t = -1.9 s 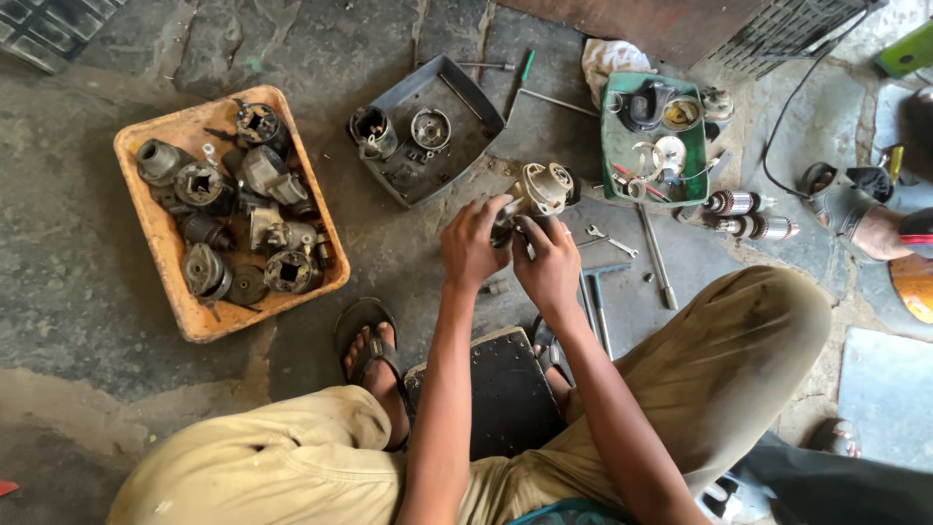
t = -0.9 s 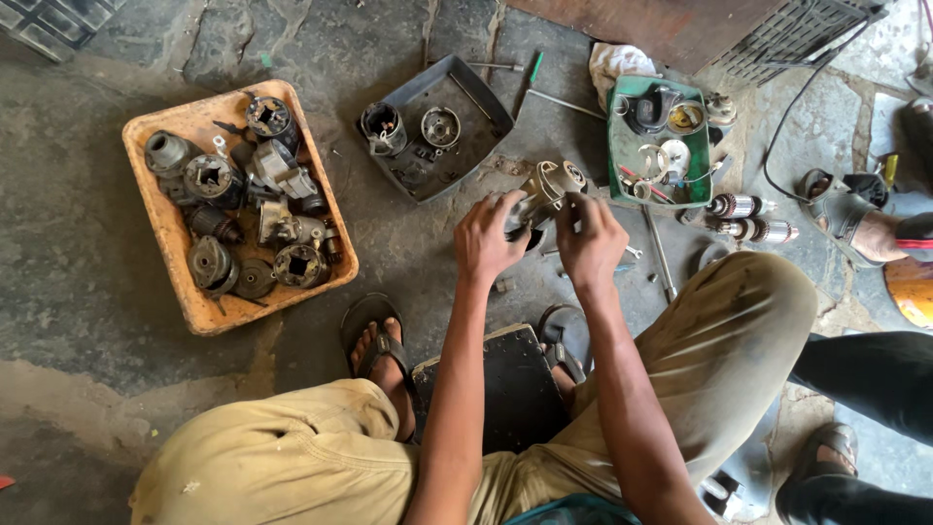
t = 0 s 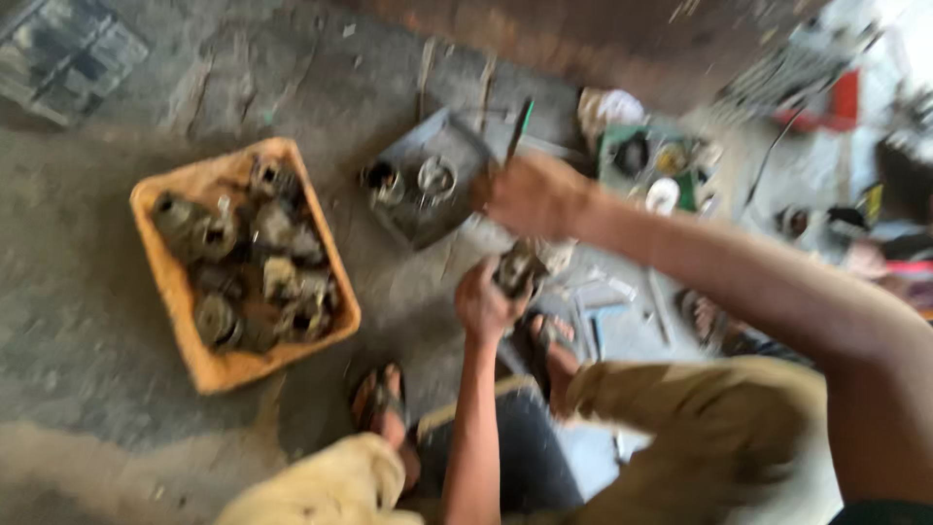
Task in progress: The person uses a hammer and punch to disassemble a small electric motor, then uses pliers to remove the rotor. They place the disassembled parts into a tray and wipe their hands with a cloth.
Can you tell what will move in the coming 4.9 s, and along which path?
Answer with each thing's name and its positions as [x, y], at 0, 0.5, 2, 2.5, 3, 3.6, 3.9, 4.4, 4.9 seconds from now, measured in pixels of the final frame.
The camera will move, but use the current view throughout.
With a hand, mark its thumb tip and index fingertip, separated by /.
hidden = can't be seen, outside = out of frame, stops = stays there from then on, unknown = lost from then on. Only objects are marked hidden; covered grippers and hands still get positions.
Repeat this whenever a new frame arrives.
cast metal starter motor housing: [519, 268] [506, 280] [531, 285] [518, 308] [518, 294] [538, 294] [533, 290] [507, 272] [519, 288]
copper-wound motor rotor: hidden hidden hidden hidden [507, 292] [529, 296] [523, 292] [493, 265] [500, 277]
brass-coloured cylindrical solenoid: hidden hidden [585, 178] [591, 218] [577, 227] [549, 231] [554, 228] [590, 263] [633, 226]
left hand: [534, 278]/[501, 255] [519, 307]/[485, 248] [530, 313]/[525, 256] [564, 300]/[554, 265] [267, 362]/[260, 356] [364, 381]/[354, 382] [362, 382]/[348, 383] [357, 405]/[335, 402] [528, 329]/[482, 250]
right hand: [512, 209]/[503, 203] [518, 300]/[493, 278] [585, 295]/[566, 246] [532, 297]/[538, 272] [547, 312]/[539, 264] [574, 315]/[565, 266] [556, 313]/[551, 267] [534, 285]/[528, 233] [538, 302]/[542, 251]

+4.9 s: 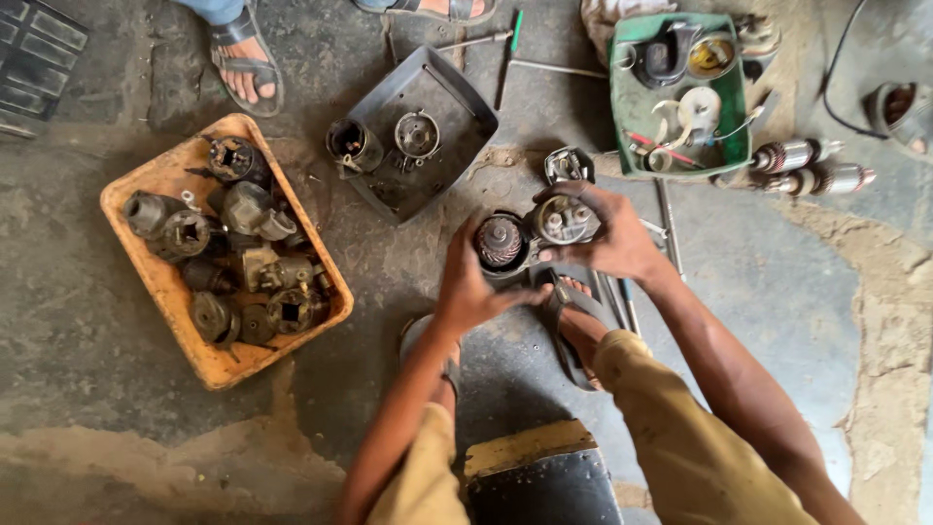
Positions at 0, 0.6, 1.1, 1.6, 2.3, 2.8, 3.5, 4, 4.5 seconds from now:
cast metal starter motor housing: [522, 248] [529, 238] [531, 237] [532, 239] [532, 241] [543, 238] [535, 243] stops
copper-wound motor rotor: [499, 238] [509, 241] [514, 241] [513, 242] [513, 245] [527, 242] [520, 243] stops
brass-coloured cylindrical solenoid: [563, 219] [492, 143] [409, 156] stops
left hand: [536, 294]/[475, 209] [537, 266]/[494, 220] [539, 268]/[493, 220] [537, 272]/[491, 219] [536, 275]/[491, 222] [547, 272]/[505, 218] [551, 265]/[498, 220] [547, 258]/[487, 223] [553, 273]/[491, 223]
right hand: [544, 262]/[545, 201] [493, 160]/[526, 155] [482, 132]/[506, 127] [573, 244]/[571, 205] [543, 183]/[549, 159] [542, 121]/[544, 97] [550, 249]/[558, 225] [543, 239]/[556, 232] [543, 238]/[559, 227]

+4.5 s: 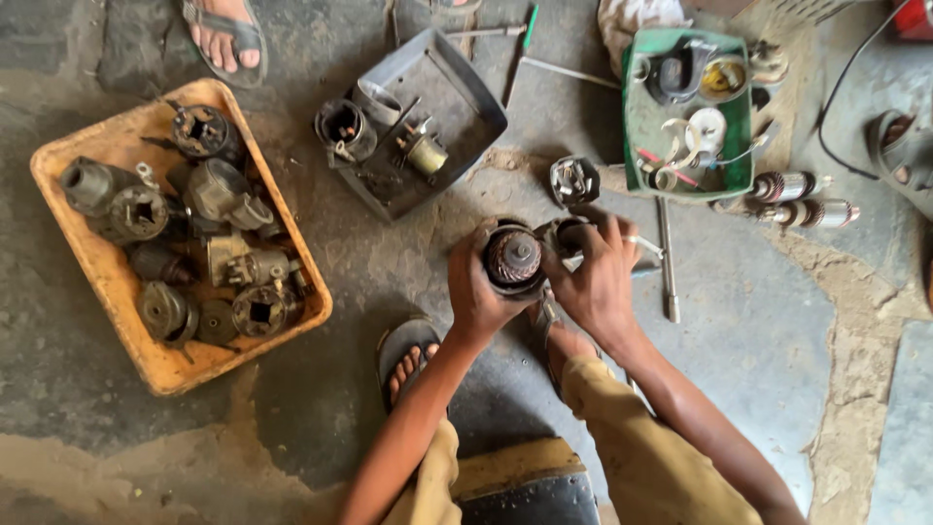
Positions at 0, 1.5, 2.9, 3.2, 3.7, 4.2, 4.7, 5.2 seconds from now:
copper-wound motor rotor: [515, 255] [524, 251] [520, 254] [513, 265] [501, 269] [498, 270] [506, 268] [515, 267]
small open-ended spanner: [646, 245] [646, 245] [646, 245] [646, 245] [646, 245] [629, 244] [636, 264] [601, 264]
left hand: [549, 286]/[490, 230] [550, 277]/[503, 229] [548, 273]/[498, 231] [530, 293]/[513, 231] [529, 291]/[489, 223] [522, 293]/[486, 226] [530, 292]/[496, 224] [536, 292]/[500, 221]
right hand: [543, 251]/[560, 240] [551, 246]/[576, 203] [556, 253]/[564, 240] [657, 244]/[656, 244] [601, 286]/[608, 279] [630, 252]/[633, 233] [634, 276]/[625, 256] [612, 281]/[615, 276]

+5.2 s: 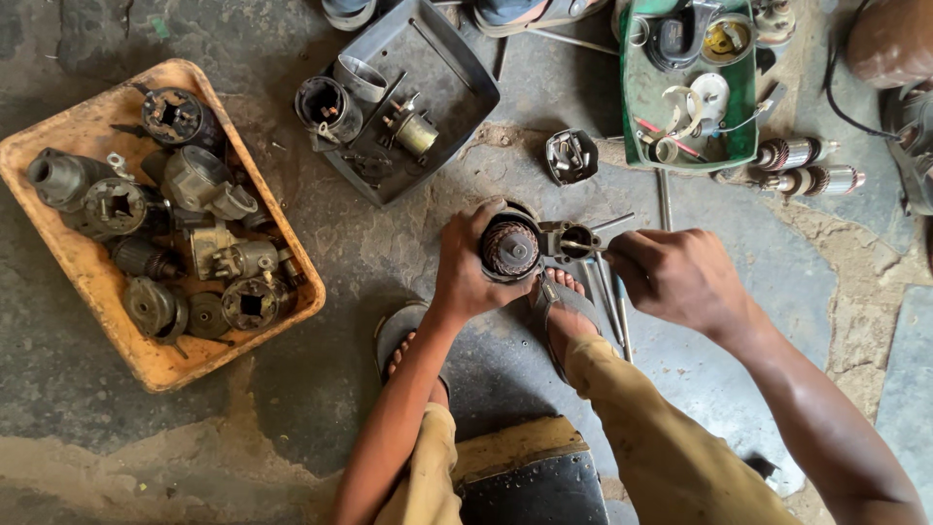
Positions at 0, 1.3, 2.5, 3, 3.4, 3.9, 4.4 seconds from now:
cast metal starter motor housing: [531, 245] [532, 239] [533, 239] [532, 236] [530, 237] [512, 237] [520, 243]
copper-wound motor rotor: [512, 248] [512, 245] [513, 245] [512, 245] [512, 244] [545, 260] [541, 183]
small open-ended spanner: [604, 249] [625, 238] [580, 131] hidden hidden hidden hidden
right hand: [612, 260]/[615, 255] [624, 245]/[623, 237] [558, 152]/[570, 147] [643, 271]/[646, 275] [536, 295]/[565, 202] [520, 274]/[544, 210] [524, 222]/[562, 98]

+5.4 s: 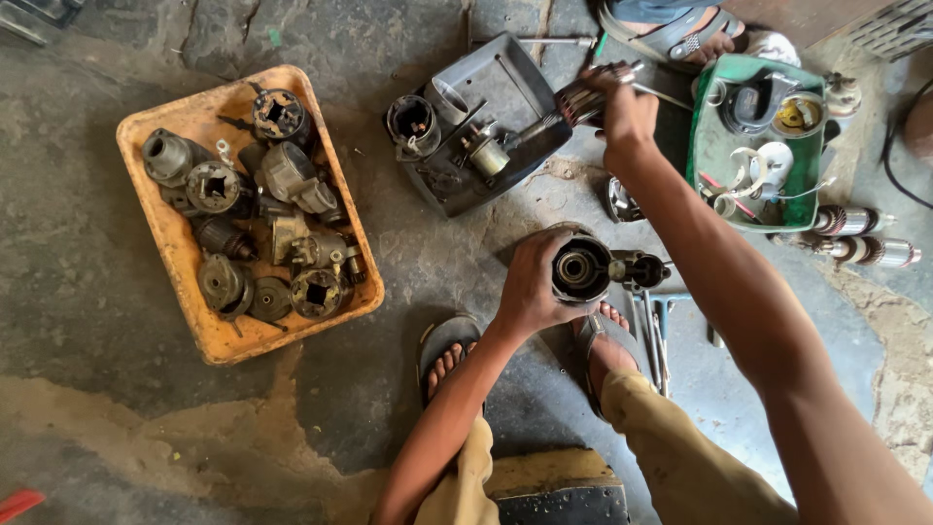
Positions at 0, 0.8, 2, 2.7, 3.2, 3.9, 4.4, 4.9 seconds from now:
cast metal starter motor housing: [590, 268] [591, 271] [593, 271] [598, 267] [490, 162] [462, 167] [458, 154] [467, 150]
copper-wound motor rotor: [586, 98] [588, 97] [550, 138] [543, 136] stops
left hand: [598, 300]/[567, 234] [599, 299]/[564, 238] [603, 302]/[566, 235] [604, 298]/[558, 221] [469, 172]/[452, 179] [429, 140]/[464, 154] [453, 137]/[444, 136] [462, 150]/[445, 133]
right hand: [597, 70]/[588, 79] [622, 51]/[583, 82] [561, 129]/[564, 154] [615, 297]/[607, 241] [488, 206]/[487, 187] [478, 150]/[470, 164] [472, 159]/[467, 145] [487, 163]/[480, 139]

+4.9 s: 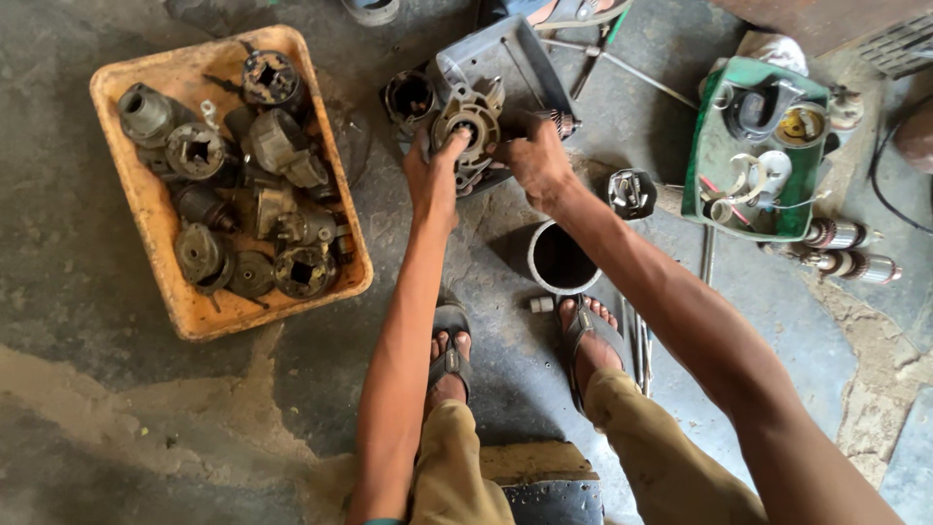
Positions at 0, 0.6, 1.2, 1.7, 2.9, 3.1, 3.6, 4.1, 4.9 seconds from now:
cast metal starter motor housing: [466, 134] [460, 144] [504, 210] [519, 244] [444, 179] [436, 176] [499, 108] [487, 106] [487, 106]
left hand: [462, 133]/[445, 114] [409, 147]/[445, 137] [453, 251]/[509, 199] [546, 283]/[512, 206] [398, 202]/[404, 175] [430, 191]/[363, 167] [530, 131]/[464, 49] [448, 198]/[417, 168] [435, 262]/[486, 216]
right hand: [487, 149]/[480, 123] [492, 142]/[483, 132] [564, 134]/[510, 115] [540, 179]/[511, 164] [651, 114]/[632, 132] [618, 151]/[612, 157] [600, 198]/[599, 211] [596, 235]/[600, 231] [627, 286]/[634, 276]

